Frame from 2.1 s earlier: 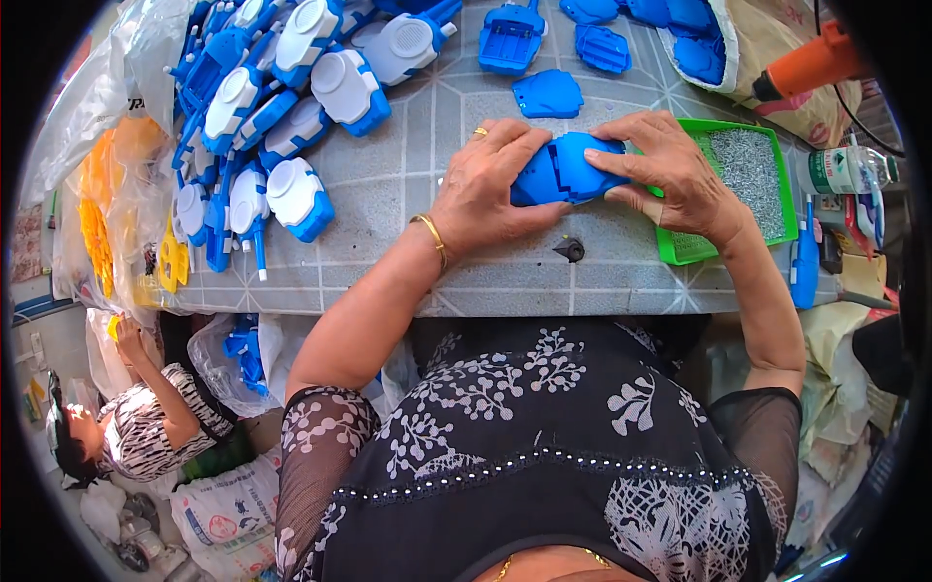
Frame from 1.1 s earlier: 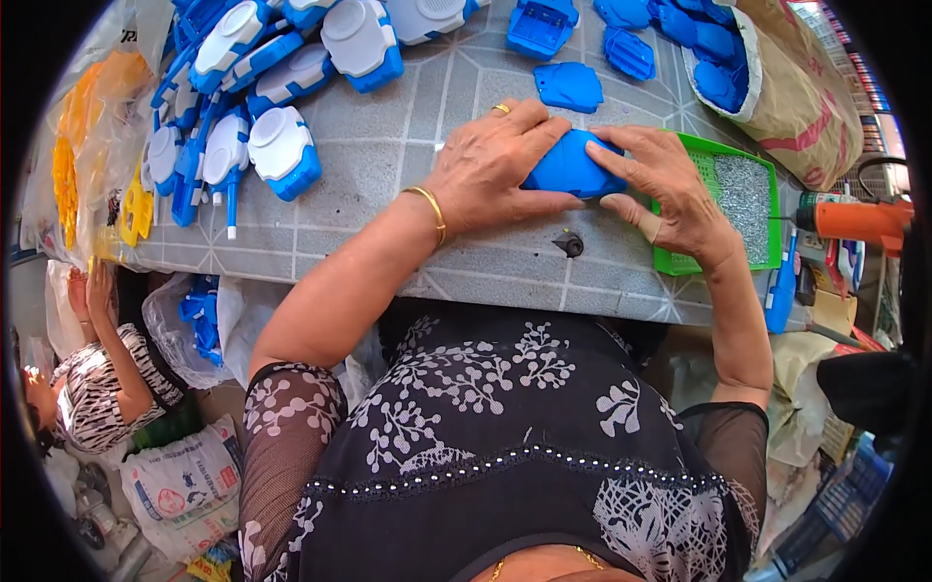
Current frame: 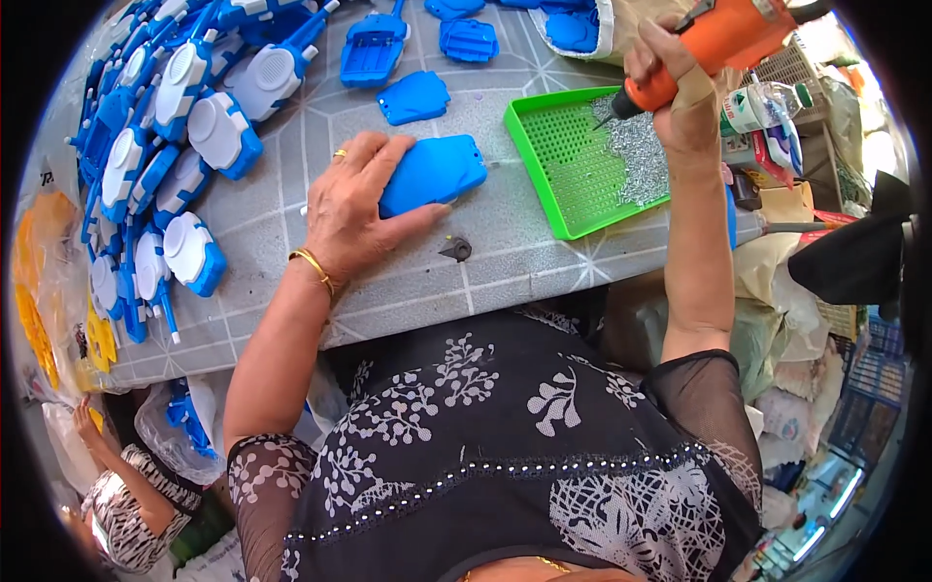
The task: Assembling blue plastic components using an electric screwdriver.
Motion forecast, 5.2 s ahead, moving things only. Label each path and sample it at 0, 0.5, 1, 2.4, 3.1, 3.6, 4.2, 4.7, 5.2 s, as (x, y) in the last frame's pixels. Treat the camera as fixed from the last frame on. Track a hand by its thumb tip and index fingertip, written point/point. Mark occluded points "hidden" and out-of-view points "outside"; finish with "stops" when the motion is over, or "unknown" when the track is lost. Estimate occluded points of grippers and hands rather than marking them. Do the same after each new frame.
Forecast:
orange electric screwdriver: (717, 44) (713, 82) (712, 83) (649, 65) (638, 47) (732, 32) stops
blue toy body with antenna: (415, 178) (416, 178) (417, 176) (421, 175) (422, 169) (257, 422) hidden hidden hidden
blue plastic cover: (451, 166) (452, 166) (454, 164) (455, 161) (454, 159) (254, 406) hidden hidden hidden
blue toy body with antenna: (373, 49) (373, 49) (373, 49) (373, 49) (373, 49) (373, 49) (342, 189) (381, 173) (326, 225)
blue plastic cover: (414, 97) (414, 97) (414, 97) (414, 97) (414, 97) (414, 97) (414, 97) (431, 97) (367, 130)
left hand: (436, 211)/(412, 143) (437, 210)/(414, 142) (438, 208)/(412, 141) (441, 206)/(416, 140) (444, 202)/(418, 136) (281, 422)/(229, 418) (326, 315)/(272, 264) (415, 207)/(373, 138) (346, 154)/(355, 149)
right hand: (653, 30)/(661, 24) (648, 64)/(653, 69) (650, 68)/(656, 76) (580, 46)/(597, 75) (540, 50)/(564, 47) (501, 102)/(531, 101) (428, 195)/(391, 194) (433, 112)/(422, 73) (380, 141)/(360, 73)

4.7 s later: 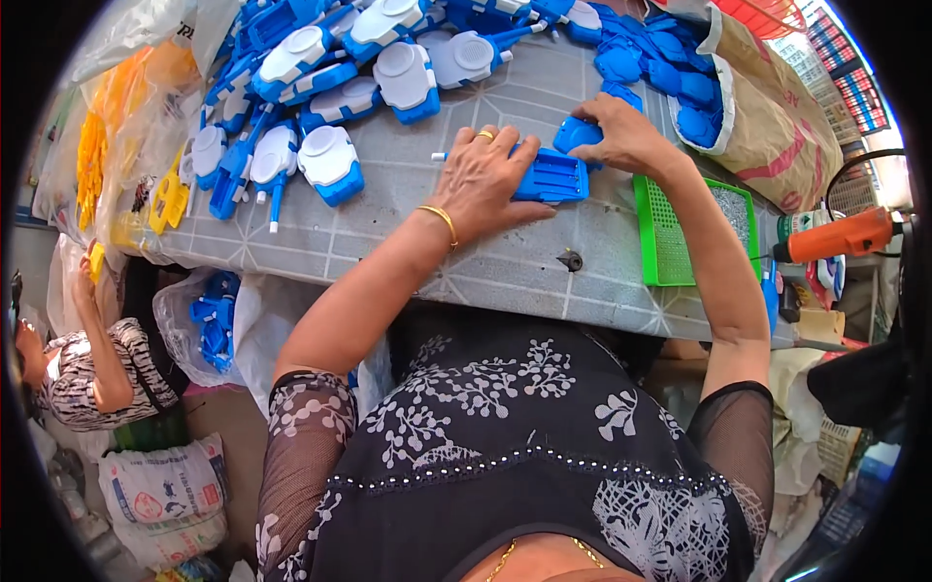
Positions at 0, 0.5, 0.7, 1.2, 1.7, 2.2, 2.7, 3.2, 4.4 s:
blue toy body with antenna: (542, 175) (524, 185) (524, 185) (521, 184) (523, 176) (520, 172) (519, 174) (521, 180) (533, 176)
blue plastic cover: (578, 135) (553, 137) (554, 178) (566, 163) (567, 167) (561, 166) (564, 170) (562, 176) (554, 177)
left hand: (544, 216)/(534, 146) (532, 147)/(531, 147) (534, 170)/(538, 177) (542, 182)/(536, 148) (538, 213)/(529, 143) (542, 208)/(529, 136) (541, 207)/(531, 146) (543, 211)/(536, 148) (535, 209)/(530, 152)
right hand: (578, 148)/(577, 113) (564, 150)/(563, 93) (569, 210)/(532, 153) (580, 201)/(575, 148) (571, 199)/(570, 152) (563, 187)/(556, 135) (581, 199)/(558, 150) (579, 203)/(551, 157) (584, 192)/(584, 137)

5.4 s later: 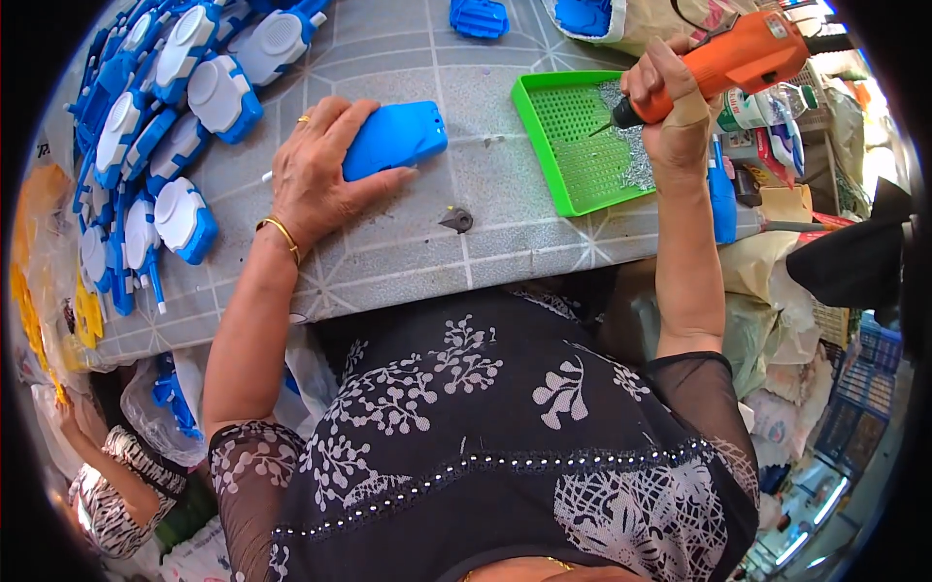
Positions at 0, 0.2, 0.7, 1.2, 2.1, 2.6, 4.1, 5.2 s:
orange electric screwdriver: (721, 65) (716, 68) (717, 68) outside (577, 2) (539, 7) (780, 11) (780, 11)
blue toy body with antenna: (271, 45) (271, 45) (271, 45) (271, 45) hidden hidden (325, 71) (436, 153)
left hand: (403, 176)/(374, 108) (404, 176)/(373, 108) (408, 174)/(375, 108) (414, 173)/(381, 106) (419, 177)/(383, 108) (422, 176)/(389, 108) (263, 316)/(214, 298) (443, 193)/(428, 122)
right hand: (658, 45)/(665, 54) (649, 51)/(656, 54) (654, 50)/(660, 55) outside outside/(534, 19) (457, 14)/(492, 19) (393, 40)/(377, 23) (488, 14)/(496, 1)

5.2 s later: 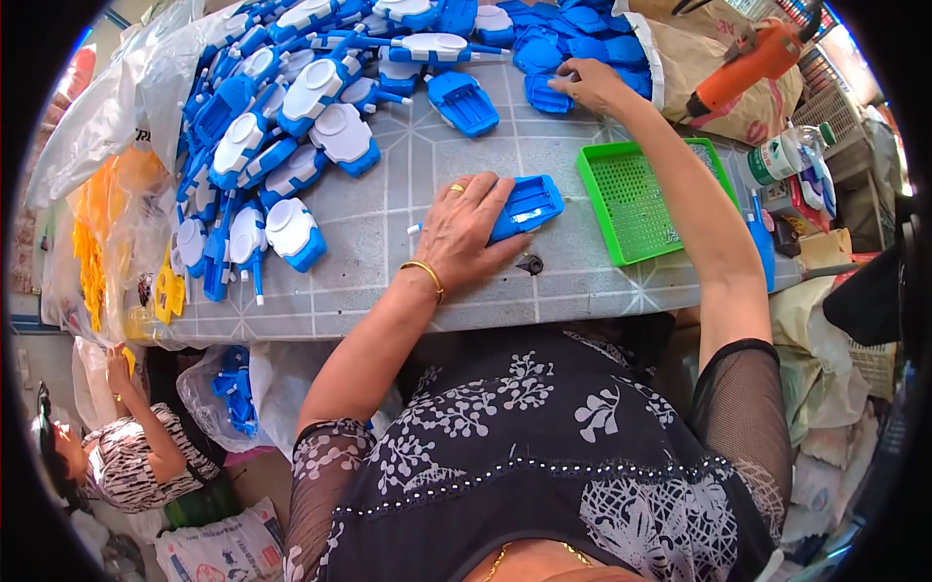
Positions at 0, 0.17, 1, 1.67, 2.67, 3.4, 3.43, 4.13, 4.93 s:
blue plastic cover: (550, 90) (556, 104) (557, 107) (503, 133) (539, 192) (540, 192) (541, 191) (535, 196) (529, 205)
left hand: (520, 242)/(511, 183) (522, 243)/(516, 186) (516, 240)/(508, 188) (505, 189)/(470, 154) (526, 243)/(494, 186) (525, 239)/(494, 184) (525, 240)/(494, 182) (525, 243)/(495, 185) (516, 242)/(499, 185)
right hand: (558, 88)/(564, 75) (561, 97)/(558, 85) (630, 124)/(628, 117) (516, 129)/(516, 108) (558, 218)/(545, 167) (562, 220)/(546, 175) (562, 220)/(546, 174) (559, 224)/(538, 184) (771, 141)/(806, 140)

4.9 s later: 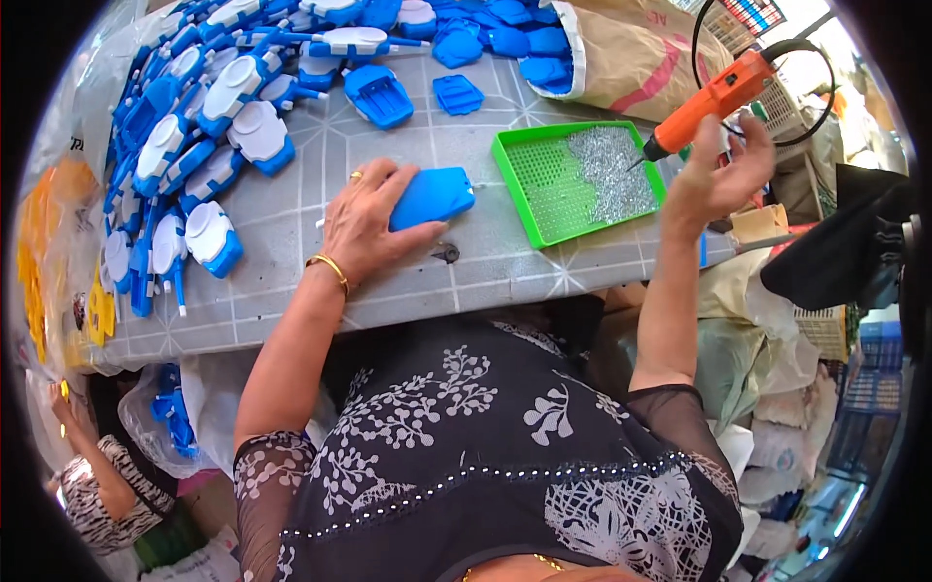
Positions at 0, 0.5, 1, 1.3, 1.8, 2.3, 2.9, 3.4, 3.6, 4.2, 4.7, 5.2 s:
orange electric screwdriver: (711, 102) (677, 102) (659, 109) (661, 114) (668, 108) (609, 81) (605, 91) (604, 89) (606, 91) (600, 85) (593, 84) (615, 87)
blue toy body with antenna: (419, 201) (419, 198) (420, 195) (420, 196) (420, 196) (423, 195) (422, 195) (423, 195) (424, 196) (431, 195) (442, 187) (443, 183)
blue plastic cover: (446, 192) (445, 189) (448, 186) (448, 186) (449, 187) (452, 185) (453, 186) (453, 186) (455, 187) (458, 187) (462, 183) (461, 179)
left hand: (433, 229)/(414, 173) (435, 226)/(413, 169) (436, 225)/(416, 168) (436, 224)/(418, 168) (435, 224)/(417, 168) (438, 223)/(419, 166) (440, 223)/(419, 167) (441, 225)/(420, 165) (440, 223)/(420, 167) (458, 226)/(449, 165) (461, 201)/(472, 169) (462, 198)/(470, 167)
right hand: (697, 112)/(735, 110) (630, 92)/(635, 94) (610, 101)/(619, 98) (614, 103)/(620, 104) (622, 96)/(633, 95) (548, 54)/(561, 67) (539, 71)/(555, 89) (531, 77)/(549, 93) (531, 81)/(548, 94) (518, 82)/(536, 89) (513, 84)/(526, 80) (540, 72)/(556, 86)

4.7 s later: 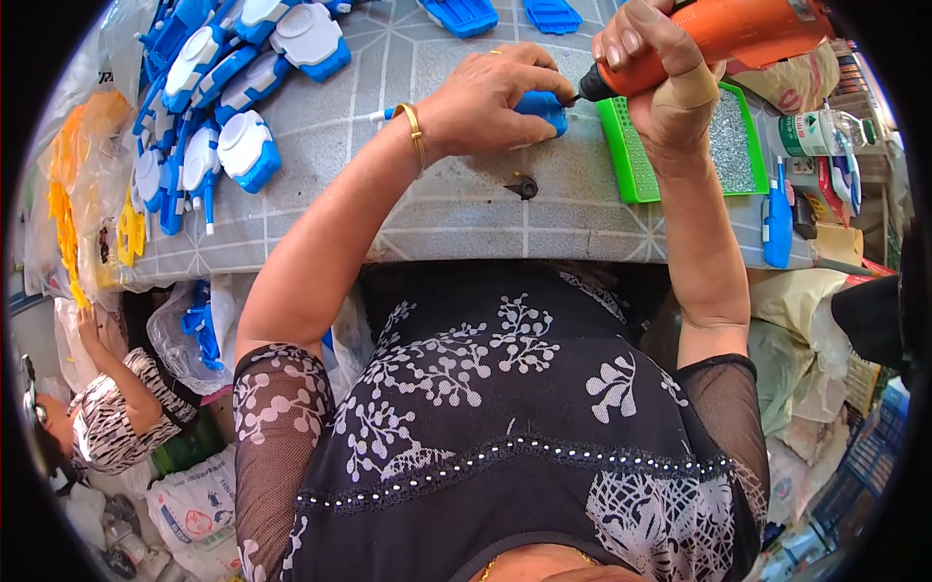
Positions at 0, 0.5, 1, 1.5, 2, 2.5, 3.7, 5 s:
orange electric screwdriver: (721, 36) (744, 48) (731, 41) (731, 43) (732, 41) (706, 25) (797, 34) (797, 34)
blue plastic cover: (552, 15) (552, 15) (552, 15) (552, 15) (552, 15) (552, 15) (552, 15) (473, 78)
blue toy body with antenna: (460, 15) (460, 15) (460, 15) (460, 15) (460, 15) (460, 15) (462, 5) (473, 119)
left hand: (546, 132)/(563, 98) (547, 129)/(561, 95) (550, 127)/(553, 79) (552, 125)/(555, 80) (552, 124)/(558, 85) (549, 124)/(558, 80) (300, 311)/(261, 294) (436, 87)/(446, 94)
right hand: (637, 3)/(650, 6) outside/(688, 21) (657, 4)/(672, 11) (652, 5)/(670, 16) (655, 5)/(669, 14) outside/(633, 6) (471, 35)/outside (487, 119)/(436, 73)

